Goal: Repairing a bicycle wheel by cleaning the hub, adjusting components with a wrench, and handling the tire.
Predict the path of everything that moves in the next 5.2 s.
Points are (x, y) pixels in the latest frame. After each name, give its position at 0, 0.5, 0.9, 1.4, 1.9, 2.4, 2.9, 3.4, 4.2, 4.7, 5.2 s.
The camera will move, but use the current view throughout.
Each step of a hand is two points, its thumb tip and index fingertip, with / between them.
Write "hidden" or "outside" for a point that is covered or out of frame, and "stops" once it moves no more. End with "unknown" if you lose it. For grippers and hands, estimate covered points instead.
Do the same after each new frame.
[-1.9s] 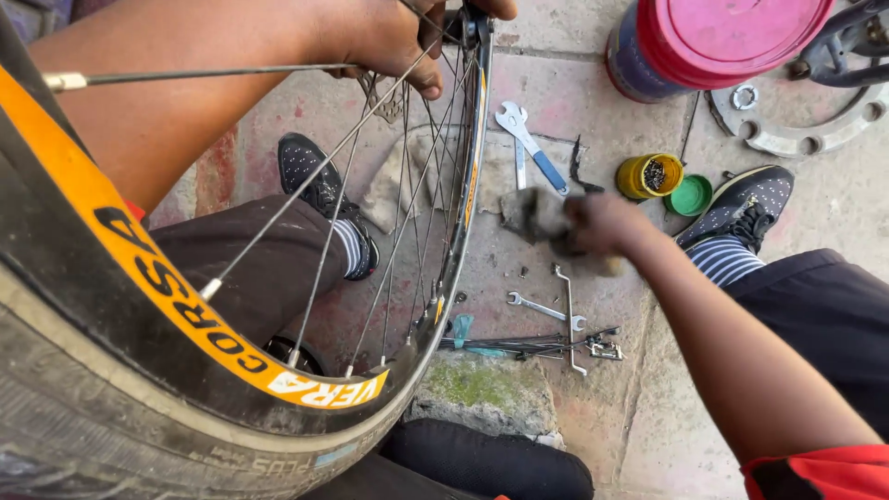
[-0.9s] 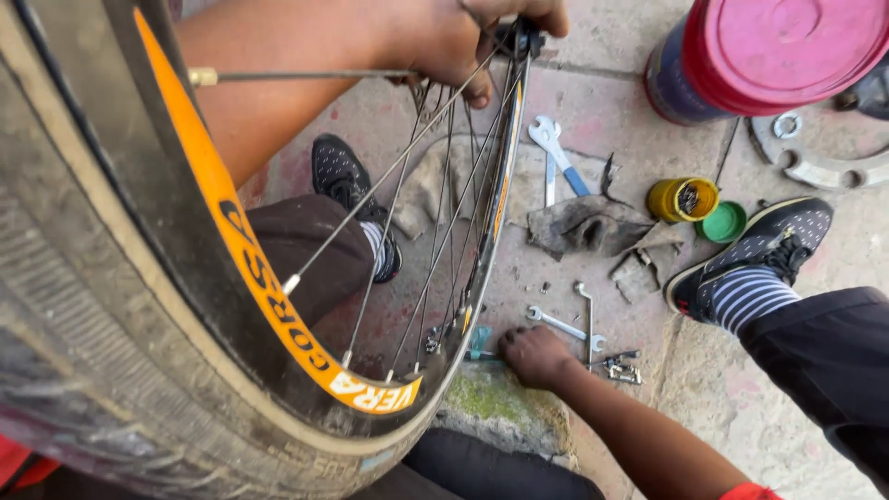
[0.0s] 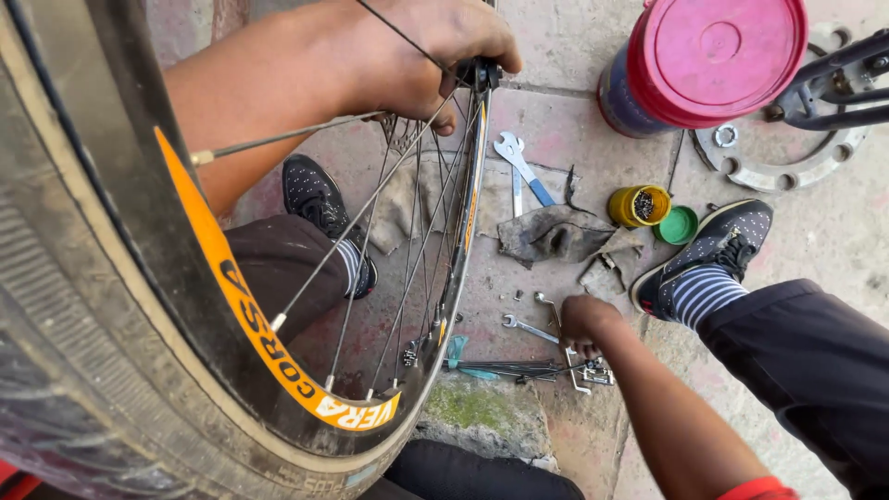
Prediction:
bicycle wheel with orange rim decals: (333, 243) (331, 248) (326, 221) (338, 144) (374, 61) (432, 25) (452, 24) (448, 29) (449, 24) (454, 29) (456, 26)
black folding multi-tool: (596, 372) (596, 372) (593, 381) (605, 352) (573, 56) outside outside outside outside (564, 20) (574, 12)
left hand: (437, 125)/(509, 59) (445, 127)/(507, 61) (443, 132)/(513, 80) (442, 128)/(518, 72) (452, 94)/outside (434, 94)/outside (451, 87)/outside (444, 96)/outside (450, 90)/outside (444, 87)/outside (447, 85)/outside
right hand: (571, 341)/(573, 347) (609, 352)/(609, 355) (579, 393)/(603, 387) (589, 321)/(587, 318) (524, 124)/(541, 88) (533, 74)/(522, 55) (530, 64)/(515, 59) (530, 80)/(525, 74) (519, 87)/(515, 86) (503, 80)/(500, 84) (507, 70)/(499, 71)

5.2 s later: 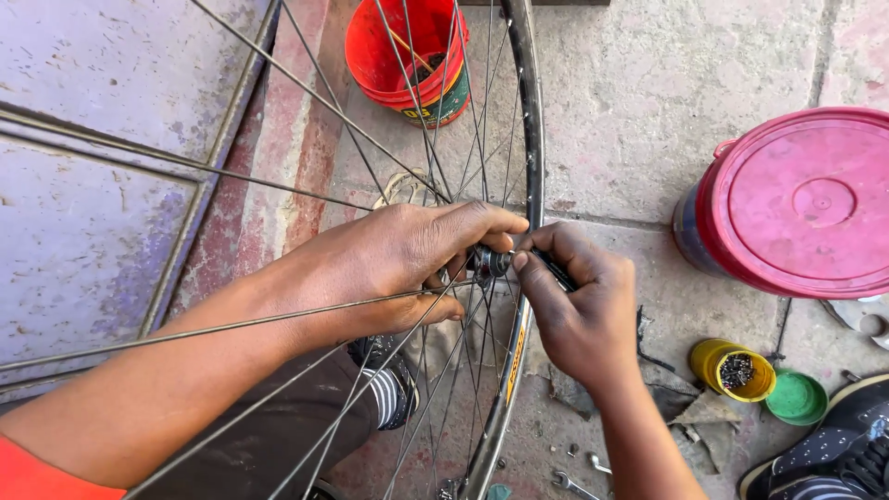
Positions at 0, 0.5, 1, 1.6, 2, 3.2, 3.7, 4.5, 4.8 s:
bicycle wheel with orange rim decals: (444, 260) (442, 261) (453, 258) (452, 256) (450, 256) (452, 259) (452, 261) (458, 269) (463, 277)
black folding multi-tool: (556, 271) (555, 265) (572, 267) (559, 265) (549, 272) (561, 261) (556, 254) (571, 293) (573, 304)
left hand: (437, 313)/(516, 229) (440, 325)/(516, 220) (452, 319)/(533, 214) (451, 321)/(526, 216) (450, 318)/(517, 219) (454, 322)/(528, 227) (460, 320)/(511, 259) (464, 322)/(524, 255) (472, 327)/(524, 272)
right hand: (526, 263)/(519, 263) (534, 263)/(528, 255) (541, 262)/(535, 248) (537, 255)/(520, 238) (528, 272)/(518, 261) (540, 258)/(543, 252) (545, 260)/(540, 258) (539, 295)/(537, 297) (551, 281)/(543, 279)

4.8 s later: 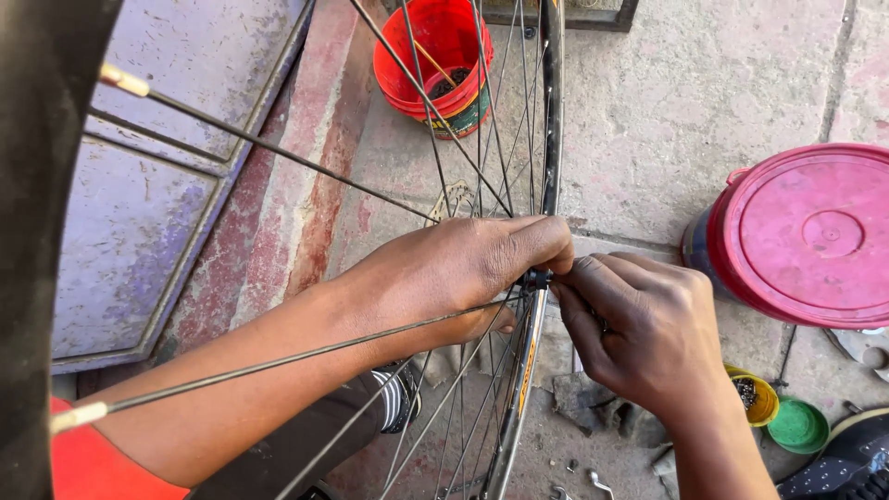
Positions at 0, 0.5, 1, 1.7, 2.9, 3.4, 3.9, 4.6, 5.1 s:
black folding multi-tool: (590, 308) (593, 271) (567, 331) (595, 314) (590, 308) (608, 327) (583, 318) (604, 281) hidden
left hand: (491, 327)/(548, 274) (486, 324)/(539, 270) (483, 312)/(539, 255) (493, 324)/(543, 263) (491, 326)/(531, 275) (493, 320)/(531, 271) (498, 324)/(544, 264) (493, 324)/(556, 255) (491, 320)/(557, 249)
right hand: (569, 286)/(562, 283) (561, 272)/(552, 261) (539, 316)/(533, 313) (565, 301)/(559, 293) (556, 301)/(554, 296) (574, 304)/(574, 304) (554, 294)/(556, 295) (573, 288)/(583, 236) (534, 273)/(533, 275)

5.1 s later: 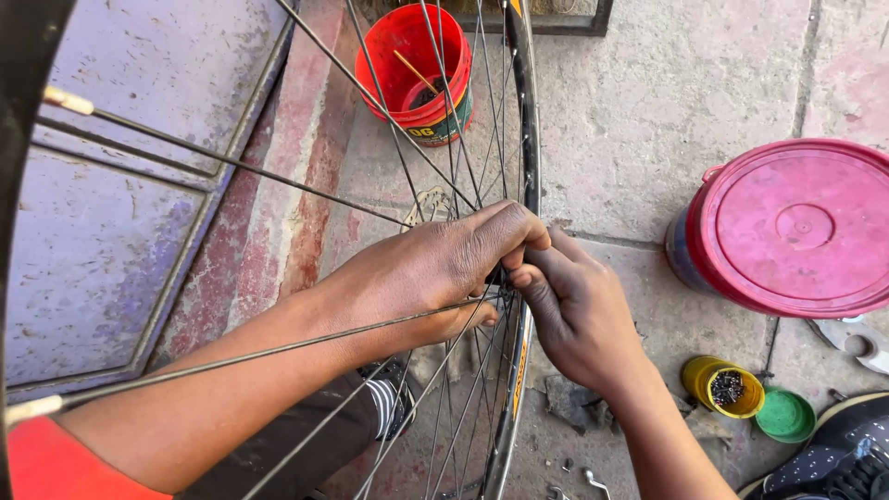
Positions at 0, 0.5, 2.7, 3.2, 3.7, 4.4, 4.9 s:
bicycle wheel with orange rim decals: (465, 275) (466, 275) outside (161, 329) (169, 357) outside outside
right hand: (515, 274)/(515, 277) (521, 274)/(521, 272) outside unknown

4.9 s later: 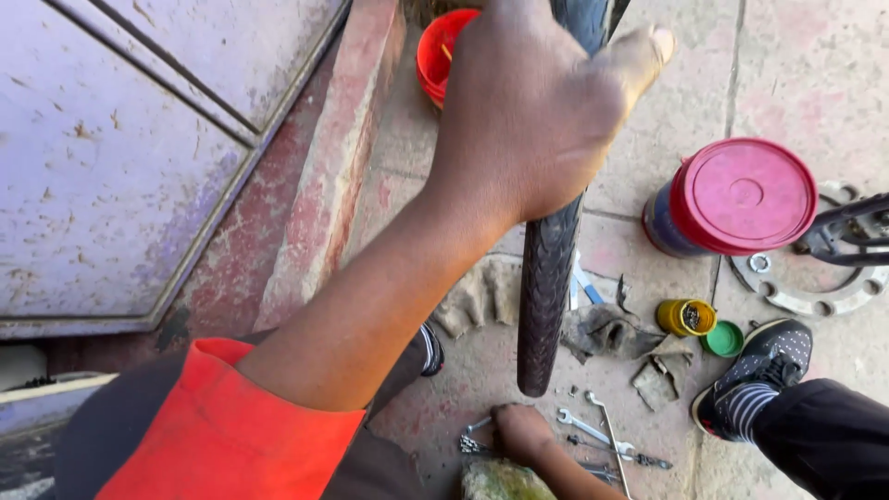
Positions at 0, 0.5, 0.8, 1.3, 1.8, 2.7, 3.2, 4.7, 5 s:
bicycle wheel with orange rim decals: (563, 160) (573, 168) (551, 187) (562, 182) (529, 206) (561, 239) (496, 271) (501, 257) (501, 262)
black folding multi-tool: hidden (661, 233) (644, 220) (616, 224) (597, 223) (593, 237) (540, 254) (552, 254) (549, 260)
small black hub cap ring: (576, 336) (683, 190) (699, 159) (688, 143) (659, 159) (654, 200) (583, 236) hidden hidden
left hand: (654, 35)/(585, 87) (545, 126)/(523, 137) (551, 170)/(523, 168) (561, 182)/(560, 144) (513, 192)/(511, 196) (405, 298)/(401, 223) (221, 280)/(150, 253) (518, 251)/(492, 222) (516, 248)/(495, 225)
right hand: (501, 434)/(502, 428) (644, 191)/(660, 199) (614, 195)/(624, 200) (596, 199)/(602, 189) (572, 209)/(568, 196) (571, 243)/(562, 239) (520, 263)/(516, 259) (525, 266)/(529, 259) (522, 275)/(527, 263)

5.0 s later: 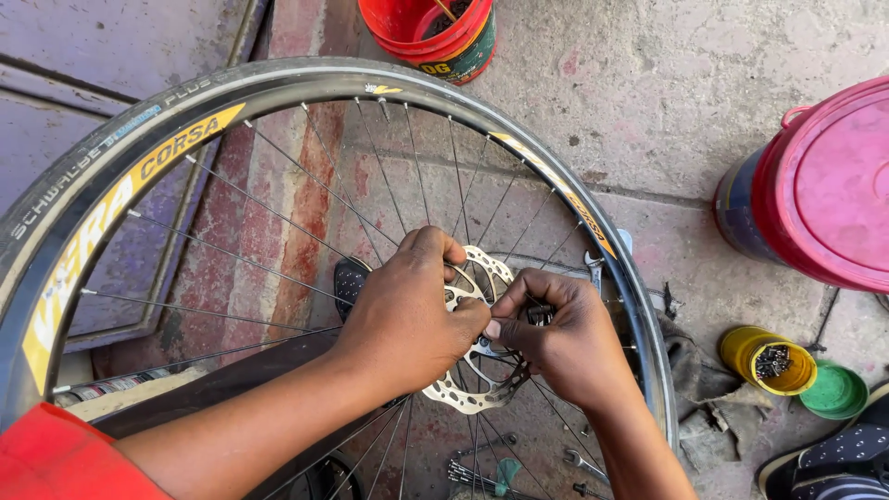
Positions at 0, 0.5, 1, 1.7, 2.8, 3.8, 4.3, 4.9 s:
black folding multi-tool: (539, 315) (535, 310) (586, 307) (586, 304) (528, 336) (538, 313) (538, 327) (544, 325)
left hand: (470, 309)/(451, 266) (464, 307)/(464, 276) (463, 341)/(475, 316) (458, 320)/(480, 317) (461, 334)/(465, 316) (463, 327)/(467, 301) (472, 319)/(470, 302) (477, 309)/(479, 317)
right hand: (492, 337)/(498, 322) (495, 327)/(500, 321) (575, 321)/(559, 303) (559, 311)/(555, 302) (512, 351)/(510, 330) (530, 335)/(520, 310) (523, 344)/(517, 322) (519, 336)/(513, 314)

